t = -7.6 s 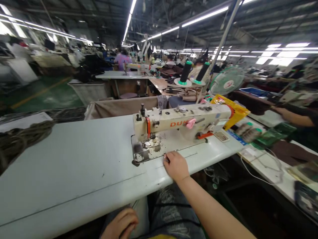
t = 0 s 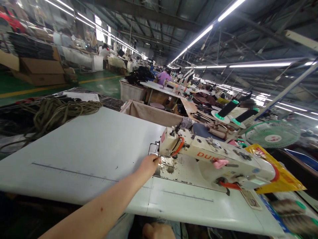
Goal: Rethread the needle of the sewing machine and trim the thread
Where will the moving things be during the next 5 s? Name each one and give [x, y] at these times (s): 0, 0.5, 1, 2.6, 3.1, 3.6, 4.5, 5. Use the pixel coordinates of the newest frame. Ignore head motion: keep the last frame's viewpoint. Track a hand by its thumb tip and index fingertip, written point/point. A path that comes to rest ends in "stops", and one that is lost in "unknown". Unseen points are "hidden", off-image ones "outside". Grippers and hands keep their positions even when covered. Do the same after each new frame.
sewing thread: [160, 158] [163, 160] [164, 163] hidden hidden [171, 206] [165, 180] [162, 178]
left hand: [159, 159]/[160, 164] [162, 157]/[161, 163] [167, 159]/[162, 165] [173, 211]/[172, 210] [172, 237]/[163, 225] [173, 207]/[170, 208] [162, 176]/[164, 178] [158, 173]/[161, 176]

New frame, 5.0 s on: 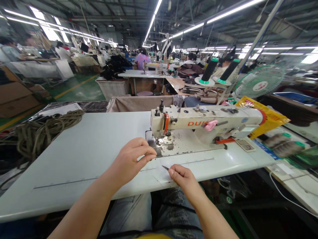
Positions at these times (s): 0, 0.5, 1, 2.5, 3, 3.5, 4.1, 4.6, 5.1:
pink thread snips: [168, 169] [196, 149] stops
sewing thread: [157, 156] [170, 182] [154, 145] [154, 140] [155, 139] [155, 138] [157, 138] [159, 140] [161, 151]
left hand: [153, 153]/[156, 155] [169, 181]/[169, 181] [153, 147]/[153, 147] [153, 140]/[154, 141] [153, 139]/[155, 140] [153, 139]/[154, 140] [155, 138]/[156, 139] [155, 140]/[154, 140] [156, 151]/[162, 148]
right hand: [168, 168]/[174, 178] [174, 159]/[170, 148] [164, 158]/[161, 158] [163, 159]/[160, 158] [163, 159]/[160, 159] [163, 159]/[160, 159] [163, 143]/[165, 143] [161, 140]/[163, 144] [161, 155]/[164, 158]

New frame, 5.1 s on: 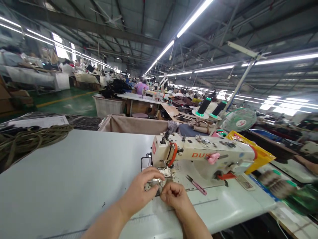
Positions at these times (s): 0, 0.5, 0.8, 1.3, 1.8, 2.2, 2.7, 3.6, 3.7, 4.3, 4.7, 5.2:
sewing thread: [162, 188] [165, 187] [158, 198] [151, 176] [151, 173] stops
left hand: [156, 188]/[164, 184] [164, 186]/[164, 188] [160, 193]/[159, 193] [149, 175]/[149, 176] [147, 172]/[150, 173] [149, 172]/[150, 172] [151, 171]/[149, 172] [150, 171]/[149, 172] [150, 171]/[149, 172] [151, 171]/[151, 171] stops
right hand: [161, 194]/[164, 197] [168, 188]/[168, 188] [155, 201]/[150, 194] [158, 206]/[147, 204] [157, 204]/[147, 202] [157, 208]/[146, 204] [154, 212]/[145, 206] stops

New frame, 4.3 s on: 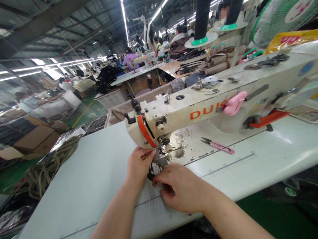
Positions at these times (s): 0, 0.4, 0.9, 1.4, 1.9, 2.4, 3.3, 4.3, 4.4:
right hand: [163, 192]/[154, 188] [164, 191]/[154, 187] [164, 191]/[153, 188] [162, 191]/[154, 189] [160, 193]/[160, 191] stops

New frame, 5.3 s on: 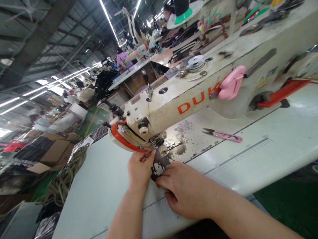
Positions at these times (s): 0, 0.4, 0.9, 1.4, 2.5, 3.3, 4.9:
left hand: [153, 150]/[152, 154] [153, 150]/[152, 153] [154, 151]/[153, 153] [154, 151]/[152, 152] [154, 153]/[151, 153] [156, 149]/[154, 152] [156, 152]/[154, 144]
right hand: [165, 195]/[163, 193] [165, 195]/[163, 192] [165, 195]/[163, 193] [164, 195]/[163, 193] [164, 201]/[161, 190] [161, 181]/[164, 183] [187, 148]/[195, 155]

